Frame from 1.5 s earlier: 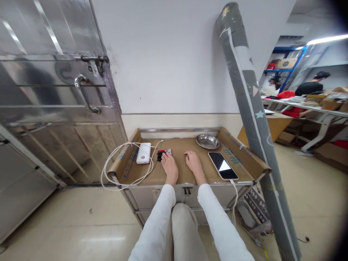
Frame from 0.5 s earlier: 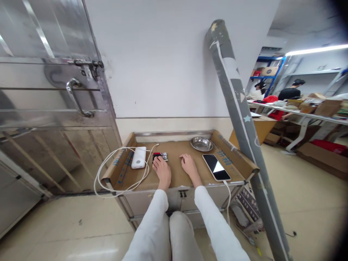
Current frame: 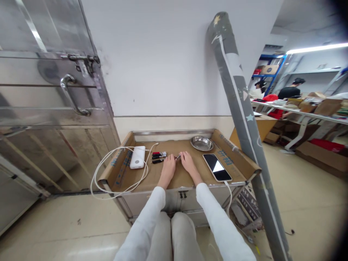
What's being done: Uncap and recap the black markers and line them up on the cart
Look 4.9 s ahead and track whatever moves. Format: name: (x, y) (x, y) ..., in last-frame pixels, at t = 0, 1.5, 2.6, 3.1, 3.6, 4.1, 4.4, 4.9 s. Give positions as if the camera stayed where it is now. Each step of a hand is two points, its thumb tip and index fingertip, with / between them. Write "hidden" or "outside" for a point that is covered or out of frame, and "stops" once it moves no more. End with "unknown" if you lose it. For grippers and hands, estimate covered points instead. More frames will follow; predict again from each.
black marker: (158, 161) (158, 161) (158, 161) (158, 161) (165, 161) (173, 160) stops
left hand: (176, 160)/(176, 159) (172, 156)/(174, 155) (173, 158)/(172, 158) (170, 159)/(170, 157) (163, 162)/(162, 160) (173, 163)/(173, 161) (173, 162)/(173, 159) (170, 162)/(168, 159)

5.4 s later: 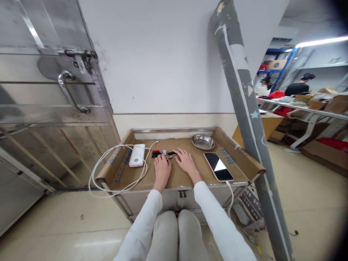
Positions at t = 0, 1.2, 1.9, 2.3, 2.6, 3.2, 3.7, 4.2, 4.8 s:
left hand: (166, 161)/(165, 159) (176, 151)/(174, 147) (173, 162)/(173, 161) (172, 157)/(173, 157) (171, 156)/(173, 156) (173, 158)/(173, 157) (170, 157)/(171, 157) (161, 158)/(162, 153) (162, 158)/(162, 156)
right hand: (177, 157)/(174, 151) (180, 152)/(178, 153) (183, 154)/(183, 151) (179, 158)/(176, 152) (181, 159)/(179, 157) (183, 157)/(180, 157) (184, 159)/(180, 157) (181, 160)/(175, 156) (182, 159)/(177, 155)

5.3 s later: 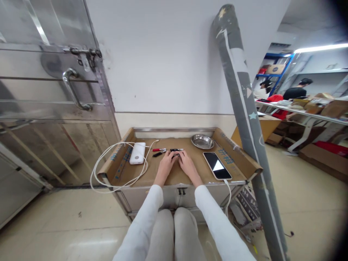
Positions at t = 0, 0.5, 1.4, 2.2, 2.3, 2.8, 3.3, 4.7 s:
left hand: (176, 157)/(177, 154) (172, 153)/(172, 149) (167, 153)/(171, 152) (172, 156)/(177, 154) (171, 157)/(177, 154) (175, 161)/(180, 159) (177, 159)/(180, 159) (173, 157)/(173, 157)
right hand: (181, 158)/(176, 151) (181, 157)/(177, 149) (185, 154)/(183, 152) (187, 153)/(186, 152) (186, 153)/(185, 152) (184, 154)/(183, 153) (185, 155)/(183, 155) (185, 158)/(181, 158)

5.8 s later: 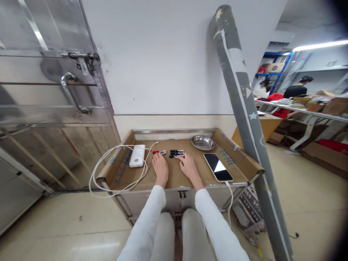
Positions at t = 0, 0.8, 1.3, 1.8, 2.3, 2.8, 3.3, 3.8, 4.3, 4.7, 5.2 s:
black marker: (162, 154) (176, 156) (177, 155) (176, 155) (176, 156) (177, 155) (178, 159) stops
left hand: (161, 158)/(162, 154) (178, 159)/(179, 155) (176, 157)/(175, 150) (172, 155)/(173, 149) (171, 155)/(173, 149) (172, 156)/(174, 153) (173, 160)/(176, 157) (177, 162)/(179, 162) (175, 160)/(178, 160) (176, 162)/(178, 163) (175, 161)/(175, 163)
right hand: (182, 161)/(176, 158) (183, 159)/(179, 150) (180, 160)/(176, 156) (181, 160)/(177, 155) (181, 160)/(177, 159) (184, 156)/(181, 154) (183, 157)/(180, 154) (181, 159)/(178, 155) (183, 159)/(178, 156) (184, 160)/(181, 160) (185, 159)/(181, 161)

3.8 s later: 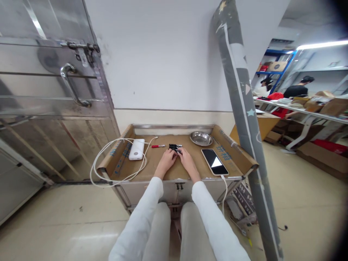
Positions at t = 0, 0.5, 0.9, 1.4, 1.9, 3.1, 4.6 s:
red marker: (158, 146) (158, 146) (158, 146) (158, 146) (158, 146) hidden (171, 151)
left hand: (175, 156)/(177, 157) (174, 154)/(176, 155) (175, 156)/(176, 158) (173, 156)/(173, 157) (173, 155)/(172, 156) (169, 152)/(170, 152) (168, 150)/(170, 149)

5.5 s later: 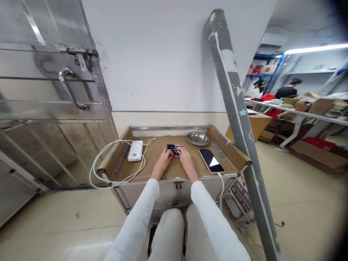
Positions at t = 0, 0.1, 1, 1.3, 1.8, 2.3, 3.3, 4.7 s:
left hand: (172, 156)/(173, 156) (171, 155)/(173, 155) (171, 156)/(172, 156) (170, 156)/(171, 156) (161, 153)/(163, 151) (164, 153)/(164, 152) (163, 151)/(163, 153) (170, 152)/(171, 151)

